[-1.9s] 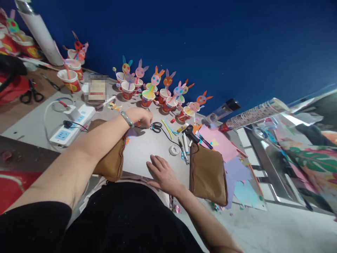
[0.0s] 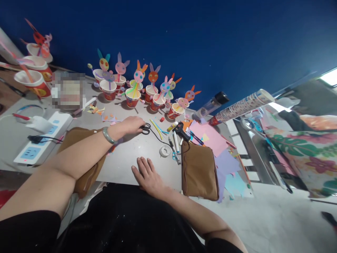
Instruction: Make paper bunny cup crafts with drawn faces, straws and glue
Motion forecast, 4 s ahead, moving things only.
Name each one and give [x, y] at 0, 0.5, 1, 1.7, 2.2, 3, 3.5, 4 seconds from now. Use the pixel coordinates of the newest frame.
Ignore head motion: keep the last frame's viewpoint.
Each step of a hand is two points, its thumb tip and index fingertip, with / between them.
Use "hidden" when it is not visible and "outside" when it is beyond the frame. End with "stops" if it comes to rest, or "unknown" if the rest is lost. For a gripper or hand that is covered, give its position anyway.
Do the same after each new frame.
left hand: [142, 129]/[142, 129] [140, 127]/[141, 131] [134, 123]/[136, 123] [136, 126]/[135, 128] [138, 128]/[138, 130] [133, 114]/[137, 113] [131, 118]/[136, 119] [129, 118]/[130, 120]
right hand: [139, 181]/[132, 167] [177, 150]/[181, 133] [187, 137]/[184, 136] [198, 134]/[197, 134] unknown

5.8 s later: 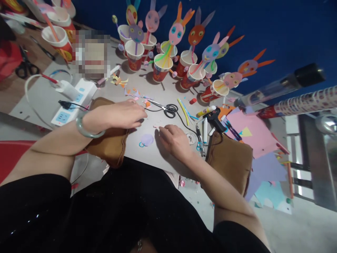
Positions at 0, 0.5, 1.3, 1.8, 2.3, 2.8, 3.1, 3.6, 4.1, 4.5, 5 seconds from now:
purple paper circle: [147, 140] [147, 140] [149, 130] [171, 121] [177, 126] [162, 130] [159, 135] [240, 102] [166, 132] [166, 130] [163, 127]
left hand: [140, 121]/[139, 121] [133, 125]/[130, 128] [153, 133]/[152, 125] [152, 139]/[159, 125] [143, 145]/[146, 125] [143, 145]/[144, 124] [140, 139]/[139, 122] [145, 141]/[147, 123] [165, 133]/[170, 126] [161, 129]/[167, 125] [158, 125]/[164, 123]
right hand: [161, 135]/[158, 130] [143, 125]/[138, 116] [152, 128]/[154, 137] [175, 119]/[176, 126] [178, 125]/[181, 131] [166, 134]/[162, 134] [164, 138]/[160, 138] [239, 108]/[236, 110] [166, 132]/[168, 128] [170, 129]/[170, 126] [159, 140]/[160, 133]

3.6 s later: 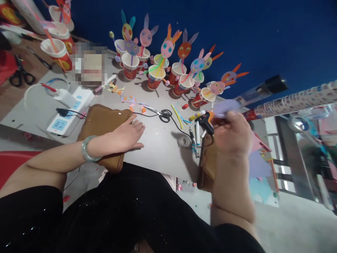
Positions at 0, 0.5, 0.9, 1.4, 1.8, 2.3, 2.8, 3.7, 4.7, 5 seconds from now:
purple paper circle: [225, 108] [162, 136] [162, 134] [159, 131] stops
left hand: [143, 145]/[144, 128] [161, 136]/[166, 130] [157, 133]/[163, 129] [155, 129]/[160, 127] [154, 127]/[158, 123] [153, 137]/[153, 139] unknown
right hand: [224, 112]/[222, 114] [162, 136]/[164, 132] [166, 132]/[166, 130] [156, 144]/[156, 137] [151, 148]/[154, 137] [152, 146]/[154, 137] [153, 146]/[154, 137] [165, 144]/[162, 141] [158, 144]/[159, 139] [161, 145]/[160, 139]

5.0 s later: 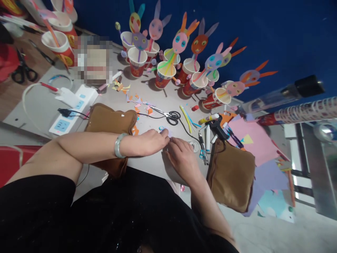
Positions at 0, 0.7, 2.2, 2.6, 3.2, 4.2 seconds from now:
brown cushion: [110, 135] [110, 135] [101, 128] [103, 128] [108, 130] [108, 130]
right hand: [167, 150]/[167, 143] [178, 144]/[178, 142] [115, 144]/[106, 136] [122, 136]/[111, 134] [127, 125]/[127, 122] [133, 115]/[131, 117]

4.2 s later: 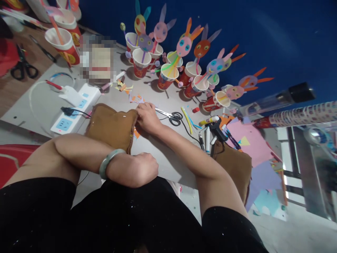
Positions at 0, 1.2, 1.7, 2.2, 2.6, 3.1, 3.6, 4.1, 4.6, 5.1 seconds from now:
orange paper scrap: [134, 115] [134, 115] [134, 115] [134, 115] [142, 108] [150, 101] [178, 143] [179, 149] [174, 146] [174, 144]
right hand: [136, 115]/[133, 117] [140, 124]/[139, 124] [124, 146]/[112, 143] [132, 134]/[125, 138] [135, 113]/[135, 110] [144, 106]/[151, 103] [173, 147]/[176, 140] [176, 157]/[177, 147] [173, 160]/[171, 150] [164, 167]/[162, 158]

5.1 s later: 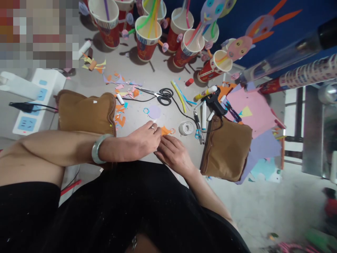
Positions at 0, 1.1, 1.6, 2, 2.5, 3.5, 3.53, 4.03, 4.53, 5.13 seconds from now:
small red cap: [189, 82] hidden [163, 130] [163, 130] [163, 130] [163, 130] [163, 130] [163, 131] [163, 131] [161, 129]
pen with black grip: [199, 126] [199, 126] [199, 126] [199, 126] [205, 116] [189, 126] [188, 126] [175, 127] [175, 126] [173, 126]
left hand: [154, 138]/[156, 134] [157, 148]/[159, 132] [157, 145]/[154, 134] [156, 142]/[151, 136] [155, 140]/[152, 137] [149, 138]/[157, 132] [150, 138]/[157, 132] [147, 138]/[156, 131] [150, 141]/[156, 137] [150, 140]/[155, 137]
right hand: [157, 152]/[153, 144] [185, 78]/[186, 90] [166, 131]/[166, 131] [194, 122]/[196, 118] [204, 122]/[206, 122] unknown

